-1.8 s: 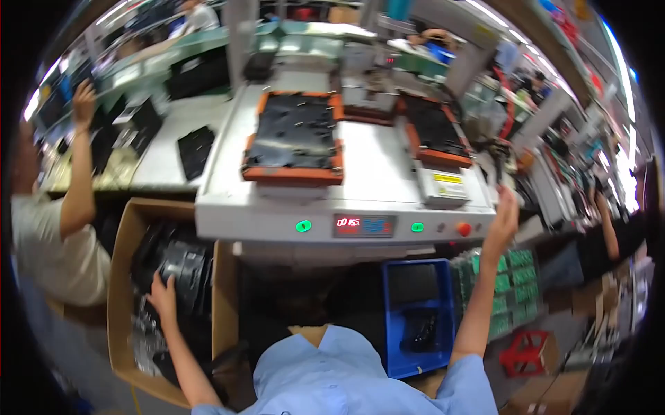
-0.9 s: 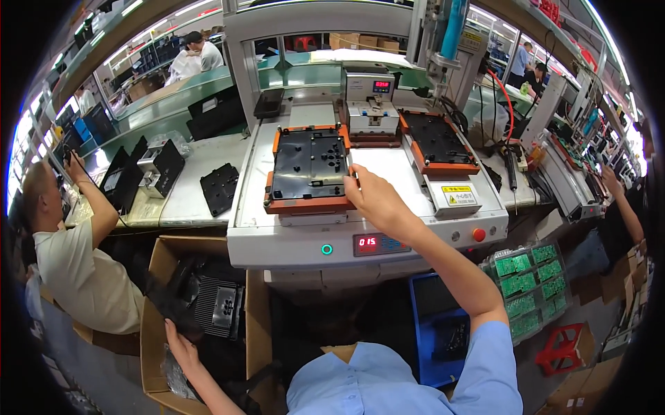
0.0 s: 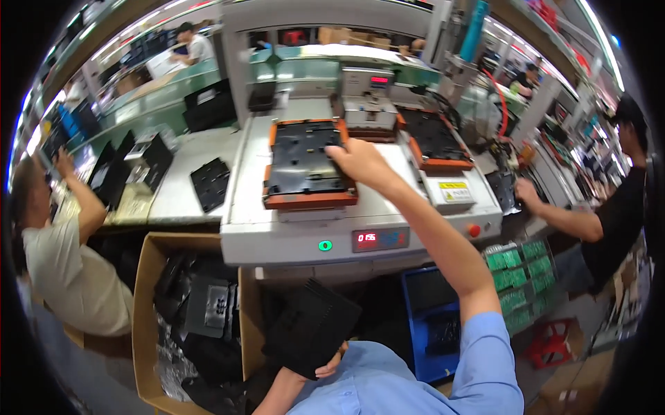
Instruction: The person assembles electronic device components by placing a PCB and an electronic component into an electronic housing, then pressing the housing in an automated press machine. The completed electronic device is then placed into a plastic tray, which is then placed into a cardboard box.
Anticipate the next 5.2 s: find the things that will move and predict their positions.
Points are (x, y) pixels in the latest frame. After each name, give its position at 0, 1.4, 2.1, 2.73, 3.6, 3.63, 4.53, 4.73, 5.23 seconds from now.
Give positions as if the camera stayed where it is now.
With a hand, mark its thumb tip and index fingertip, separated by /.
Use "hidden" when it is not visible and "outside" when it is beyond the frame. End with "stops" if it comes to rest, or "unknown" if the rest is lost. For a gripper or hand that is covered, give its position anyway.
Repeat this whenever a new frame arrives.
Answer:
black ribbed housing: (306, 158) (486, 173) stops
black ribbed housing: (312, 328) (378, 348) (372, 332) (375, 324) (372, 327) (370, 327) (348, 333) stops
small dark button strip: hidden hidden hidden (445, 315) (393, 317) (392, 317) (366, 325) (368, 324) (375, 325)
left hand: (310, 324)/(340, 345) (386, 344)/(384, 360) (362, 338)/(359, 319) (372, 337)/(364, 318) (364, 338)/(360, 316) (362, 337)/(357, 315) (337, 340)/(331, 321) (340, 339)/(334, 321) (343, 338)/(338, 320)
right hand: (325, 150)/(344, 158) (406, 335)/(405, 312) (456, 319)/(456, 319) (446, 318)/(448, 316) (405, 308)/(404, 301) (410, 302)/(409, 295) (442, 285)/(449, 285) (422, 295)/(435, 285) (431, 299)/(440, 280)

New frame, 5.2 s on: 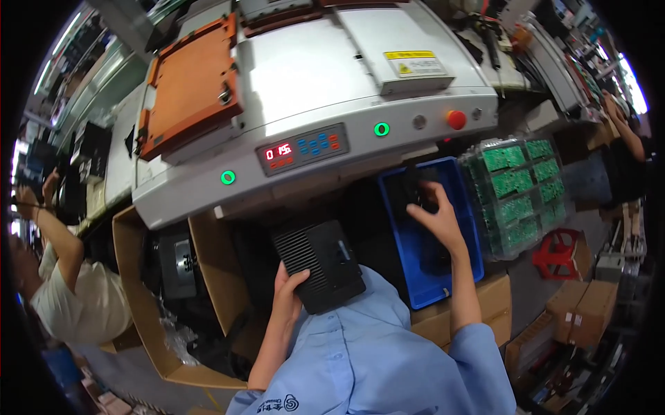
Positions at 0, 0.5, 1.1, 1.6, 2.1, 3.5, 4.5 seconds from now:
black ribbed housing: (318, 266) (318, 272) (316, 274) (242, 90) (191, 69) (194, 73) (189, 54)
small black cover plate: (412, 190) (337, 285) (335, 281) hidden hidden hidden hidden
left hand: (307, 272)/(301, 250) (312, 262)/(325, 243) (309, 259)/(322, 244) (274, 219)/(235, 154) (201, 104)/(162, 77) (238, 129)/(190, 85) (192, 270)/(173, 266)
right hand: (412, 212)/(422, 186) (365, 293)/(328, 288) (357, 288)/(323, 281) (305, 26)/(301, 48) (213, 28)/(244, 44) (216, 26)/(246, 23) (353, 254)/(344, 251)

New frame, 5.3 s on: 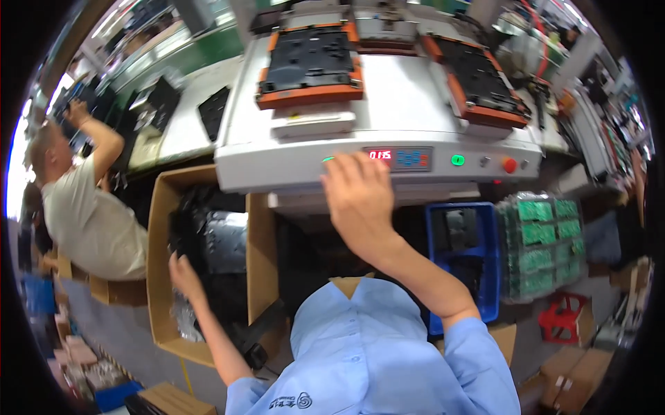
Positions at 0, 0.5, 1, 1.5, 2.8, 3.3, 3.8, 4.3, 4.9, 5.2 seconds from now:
black ribbed housing: (478, 76) (478, 76) (478, 76) (476, 77) hidden (526, 111) stops
black ribbed housing: (187, 241) (208, 248) (328, 275) (355, 262) (373, 265) (401, 268) (408, 267) (404, 258) (406, 250) (401, 255)
small dark button strip: hidden hidden hidden hidden hidden hidden hidden (471, 260) (417, 252) (411, 253)
left hand: (181, 258)/(175, 251) (205, 264)/(212, 252) (335, 272)/(360, 269) (343, 272)/(379, 272) (369, 268)/(408, 283) (367, 273)/(371, 261) (377, 273)/(377, 258) (383, 268)/(379, 248) (384, 271)/(378, 249) (376, 265)/(373, 245)
right hand: (329, 182)/(335, 164) (526, 107)/(523, 112) (475, 46)/(483, 53) (483, 70)/(497, 85) (483, 224)/(474, 219) (414, 265)/(412, 258) (464, 273)/(474, 270) (472, 266)/(473, 265) (421, 258)/(423, 252) (424, 246)/(425, 238)

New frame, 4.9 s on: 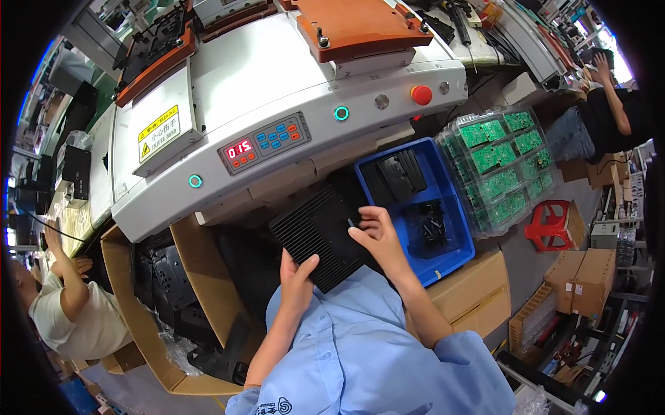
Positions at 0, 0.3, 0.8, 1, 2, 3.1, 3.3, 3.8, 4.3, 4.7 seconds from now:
black ribbed housing: (320, 238) (320, 242) (321, 252) (321, 254) (405, 29) (349, 14) (346, 12) (344, 3) outside outside
small dark button strip: (351, 223) (345, 226) (344, 235) (348, 240) hidden hidden hidden hidden hidden hidden
small black cover plate: hidden hidden (385, 176) (366, 207) hidden hidden hidden hidden hidden hidden
left hand: (318, 257)/(306, 234) (309, 252)/(302, 231) (305, 249)/(303, 233) (305, 245)/(306, 231) (415, 178)/(402, 87) (368, 56)/(388, 20) (374, 65)/(389, 20) (373, 51)/(391, 15) (309, 197)/(326, 169) (172, 289)/(160, 286)
right hand: (357, 228)/(359, 220) (362, 210)/(363, 199) (395, 181)/(397, 169) (391, 202)/(380, 199) (473, 15)/(465, 14) outside outside (418, 23)/(422, 23) (380, 100)/(380, 75) (346, 116)/(345, 100)

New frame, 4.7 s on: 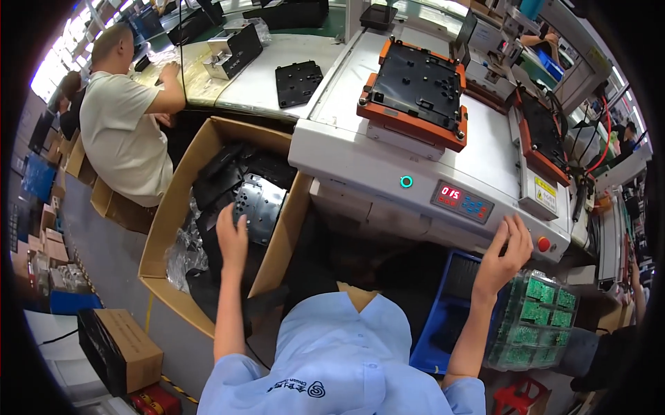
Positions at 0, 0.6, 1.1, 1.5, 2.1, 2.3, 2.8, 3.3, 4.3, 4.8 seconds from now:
black ribbed housing: (418, 87) (418, 87) (418, 87) (408, 87) (420, 71) (551, 118) (570, 202) stops
black ribbed housing: hidden (242, 209) (216, 241) (292, 246) (374, 321) (367, 323) (387, 337) (361, 282) (369, 293) (376, 298)
left hand: (243, 217)/(234, 205) (236, 199)/(230, 206) (227, 231)/(243, 226) (315, 246)/(342, 262) (401, 307)/(409, 319) (382, 313)/(390, 299) (362, 348)/(384, 335) (353, 275)/(354, 263) (358, 290)/(361, 279) (366, 289)/(369, 281)
right hand: (503, 224)/(509, 215) (466, 121)/(474, 116) (454, 56)/(472, 70) (451, 96)/(463, 116) (438, 68)/(444, 78) (569, 130)/(557, 122) (571, 212)/(567, 214) (531, 275)/(527, 276) (448, 289)/(461, 271) (447, 332)/(452, 331)

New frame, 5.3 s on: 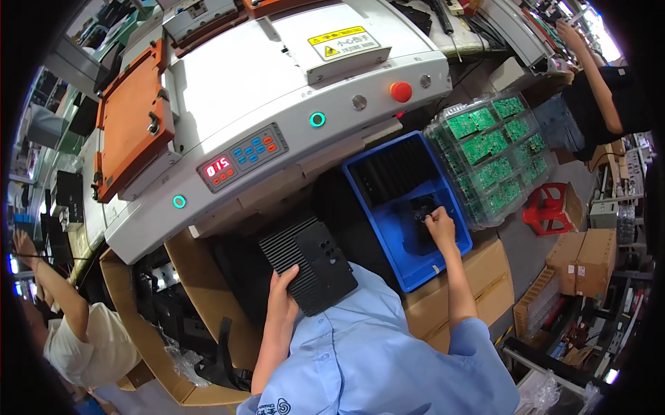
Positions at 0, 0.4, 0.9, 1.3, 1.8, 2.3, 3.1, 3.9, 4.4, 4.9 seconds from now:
black ribbed housing: (309, 265) (311, 254) (309, 254) (304, 258) (304, 265) (305, 265) (297, 272) (276, 279) (116, 75) (140, 107)
small dark button strip: (426, 217) (372, 226) (329, 233) (328, 242) (324, 247) (326, 249) (326, 269) hidden hidden hidden
small black cover plate: hidden hidden hidden hidden hidden (403, 163) (341, 239) hidden hidden hidden
left hand: (294, 267)/(292, 257) (304, 258)/(300, 245) (304, 260)/(301, 247) (290, 260)/(288, 248) (288, 266)/(287, 254) (290, 267)/(288, 256) (286, 253)/(292, 242) (231, 265)/(271, 256) (162, 138)/(115, 104) (182, 138)/(139, 107)
right hand: (428, 216)/(434, 216) (376, 232)/(380, 223) (336, 238)/(336, 227) (344, 213)/(344, 203) (372, 187)/(378, 180) (401, 173)/(418, 153) (363, 248)/(336, 216) (325, 275)/(293, 267) (138, 21)/(151, 34) (164, 67)/(207, 56)

